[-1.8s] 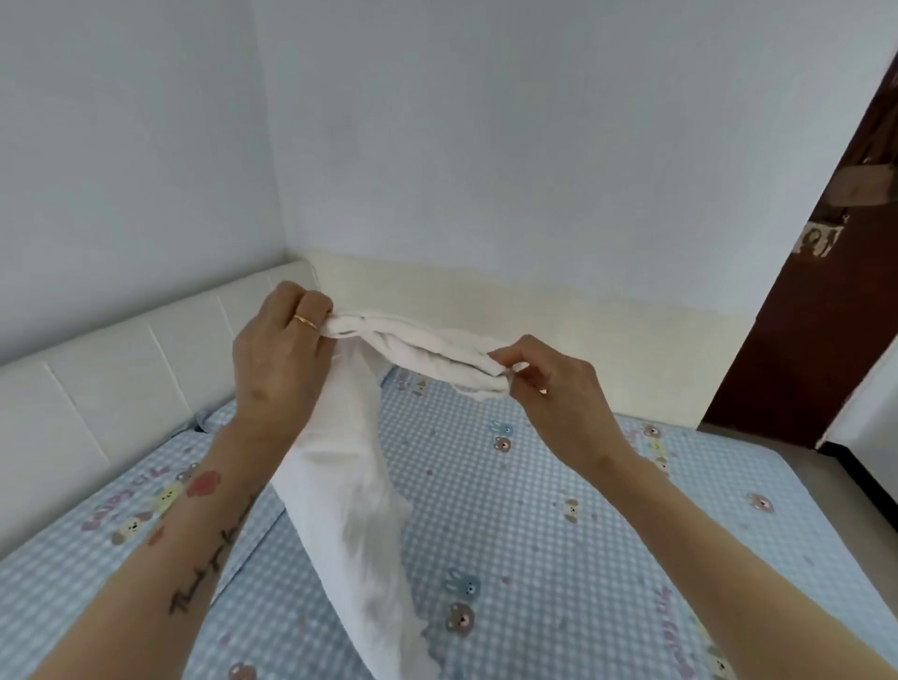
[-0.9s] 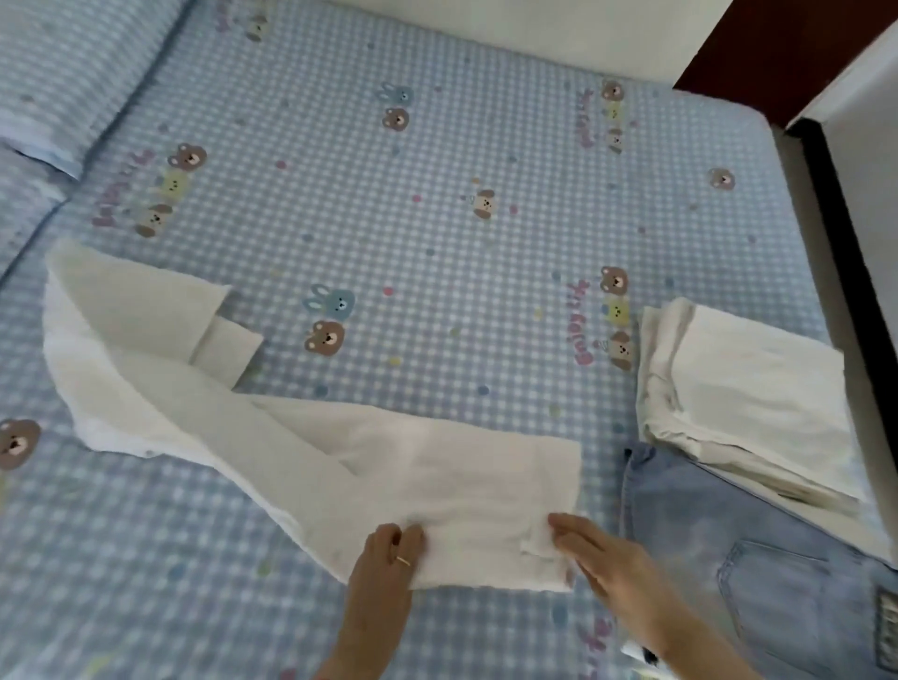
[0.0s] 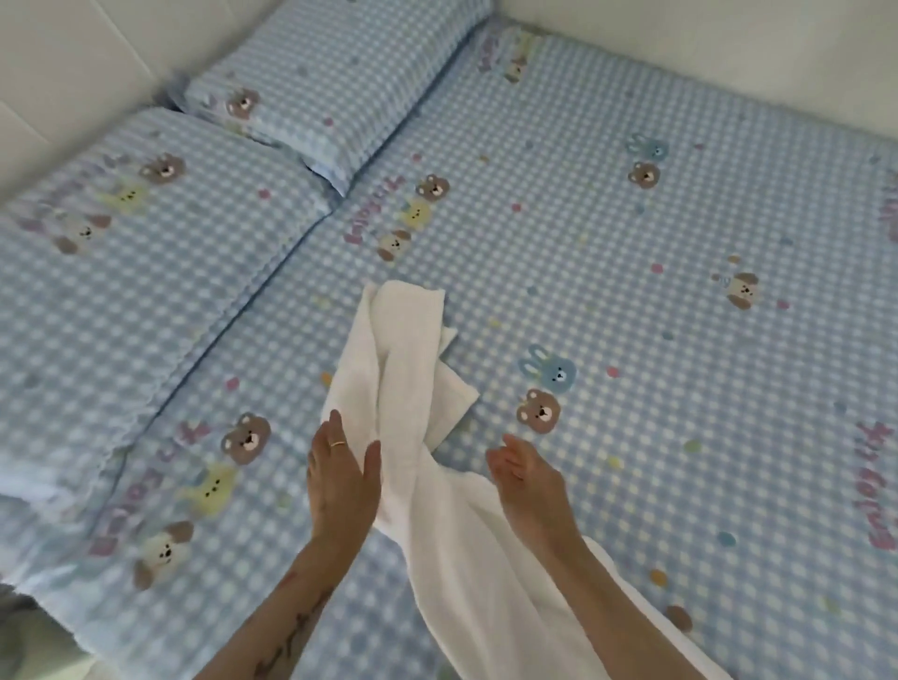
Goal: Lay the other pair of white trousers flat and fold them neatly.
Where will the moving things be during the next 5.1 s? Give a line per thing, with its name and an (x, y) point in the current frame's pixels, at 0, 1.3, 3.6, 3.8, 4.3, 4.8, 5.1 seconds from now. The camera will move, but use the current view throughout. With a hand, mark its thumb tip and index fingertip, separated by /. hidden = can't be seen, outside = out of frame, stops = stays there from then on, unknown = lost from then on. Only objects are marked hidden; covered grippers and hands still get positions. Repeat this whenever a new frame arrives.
white trousers: (442, 526) (227, 397) (296, 446) (327, 477) (374, 503) (421, 529) (446, 550)
left hand: (371, 442)/(331, 414) (128, 424)/(103, 405) (125, 386)/(129, 384) (130, 387)/(123, 390) (389, 413)/(396, 403) (430, 415)/(434, 408) (497, 484)/(500, 463)
right hand: (490, 451)/(499, 436) (250, 275)/(248, 276) (394, 409)/(402, 414) (415, 449)/(431, 448) (468, 479)/(481, 482) (544, 490)/(558, 500) (593, 587)/(616, 588)

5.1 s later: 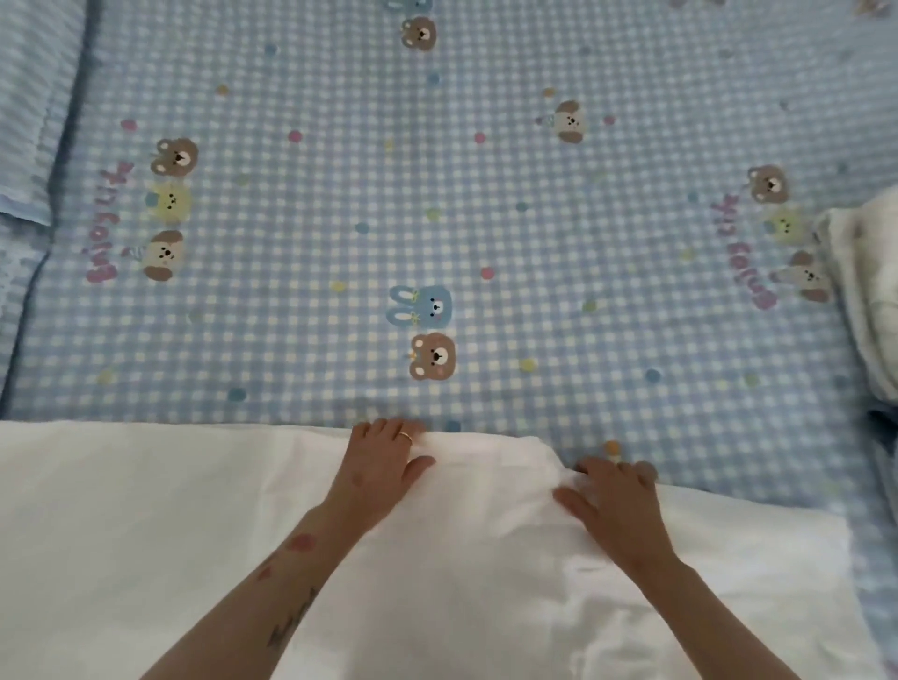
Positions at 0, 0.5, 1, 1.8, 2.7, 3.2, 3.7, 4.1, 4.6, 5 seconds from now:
white trousers: (407, 561) (486, 556) (587, 570) (404, 625) (293, 562) (191, 580) (140, 619) (389, 599) (488, 576) (468, 579)
left hand: (424, 460)/(418, 436) (647, 515)/(645, 469) (714, 522)/(678, 474) (588, 608)/(579, 589) (108, 642)/(137, 630) (19, 679)/outside outside outside (359, 617)/(303, 605) (311, 669)/outside
right hand: (562, 496)/(582, 482) (801, 602)/(839, 584) (868, 578)/outside (551, 673)/(569, 581) (273, 586)/(268, 539) (41, 497)/outside (201, 463)/(161, 486) (553, 482)/(501, 486) (604, 568)/(625, 537) (386, 471)/(392, 435)

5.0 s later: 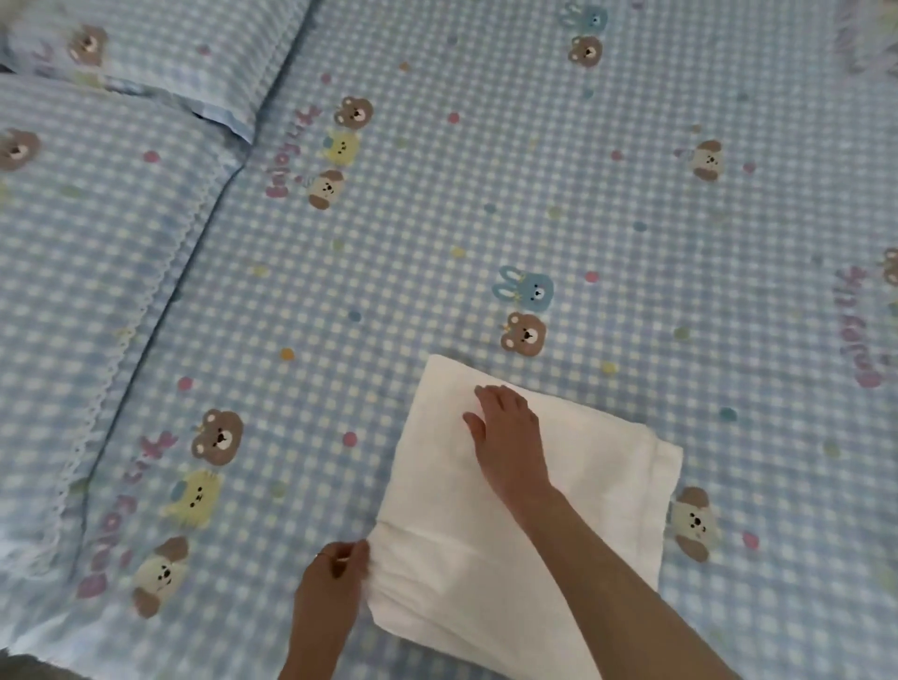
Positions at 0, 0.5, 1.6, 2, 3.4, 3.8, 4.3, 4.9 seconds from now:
white trousers: (512, 526) (481, 528) (568, 524) outside hidden outside stops
left hand: (364, 548)/(368, 560) (346, 601)/(333, 595) (456, 458)/(443, 458) outside unknown
right hand: (471, 411)/(481, 385) (438, 349)/(438, 356) (704, 539)/(727, 524) outside unknown

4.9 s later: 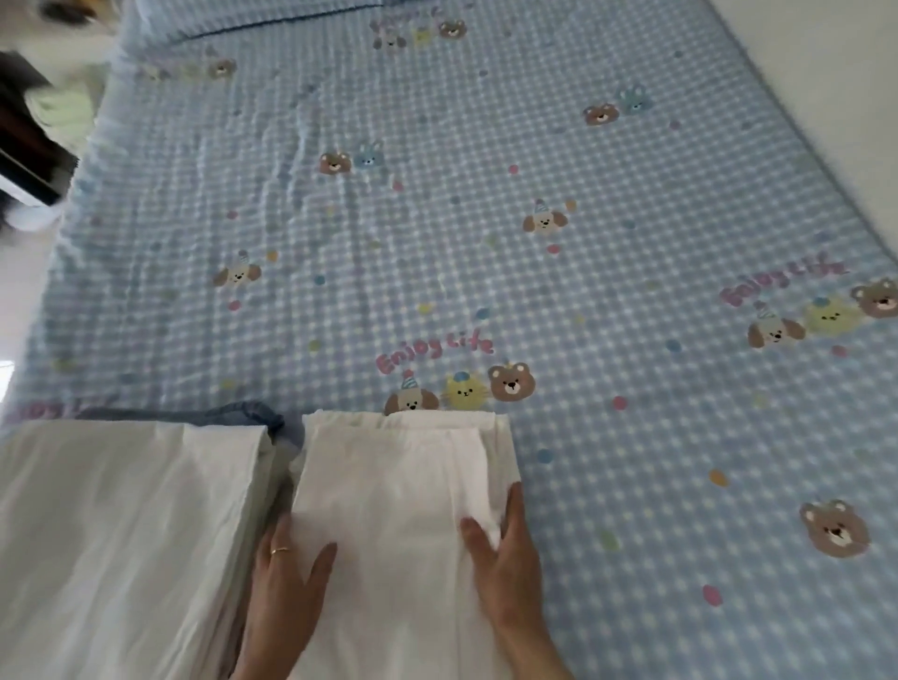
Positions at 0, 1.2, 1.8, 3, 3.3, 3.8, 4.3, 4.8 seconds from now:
white trousers: (119, 547) (119, 547) (119, 547) (119, 547) (119, 547) (121, 571) stops
stack of folded white clothes: (400, 554) (819, 456) outside outside stops
folded clothes pile with blue denim shorts: (196, 416) (196, 416) (196, 416) (196, 416) (196, 416) (205, 419) (200, 412) (205, 400)
left hand: (330, 553)/(287, 514) (707, 482)/(620, 459) (846, 431)/(751, 410) (275, 677)/(257, 652) (16, 638)/outside (57, 561)/(23, 550) (44, 579)/(63, 567) (49, 594)/(54, 596)
right hand: (464, 519)/(516, 484) (829, 473)/(854, 441) outside (444, 558)/(446, 497) (174, 613)/(232, 535) (145, 568)/(232, 517) (112, 563)/(199, 544) (156, 561)/(215, 535)

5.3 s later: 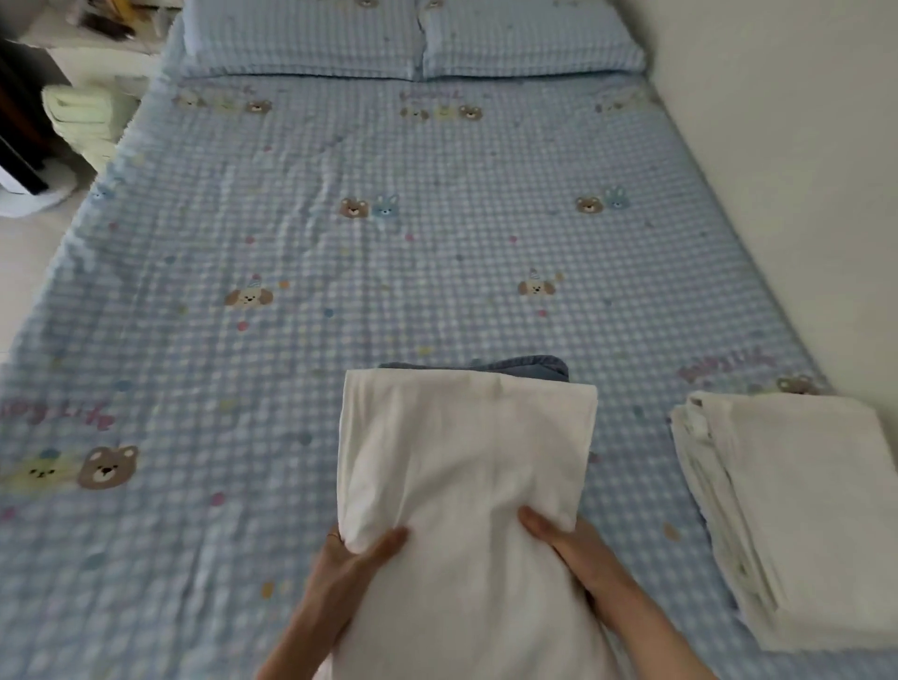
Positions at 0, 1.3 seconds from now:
white trousers: (463, 526) (634, 473)
folded clothes pile with blue denim shorts: (516, 369) (639, 369)
left hand: (408, 540)/(389, 535) (630, 499)/(594, 453)
right hand: (522, 520)/(522, 508) (671, 458)/(666, 463)

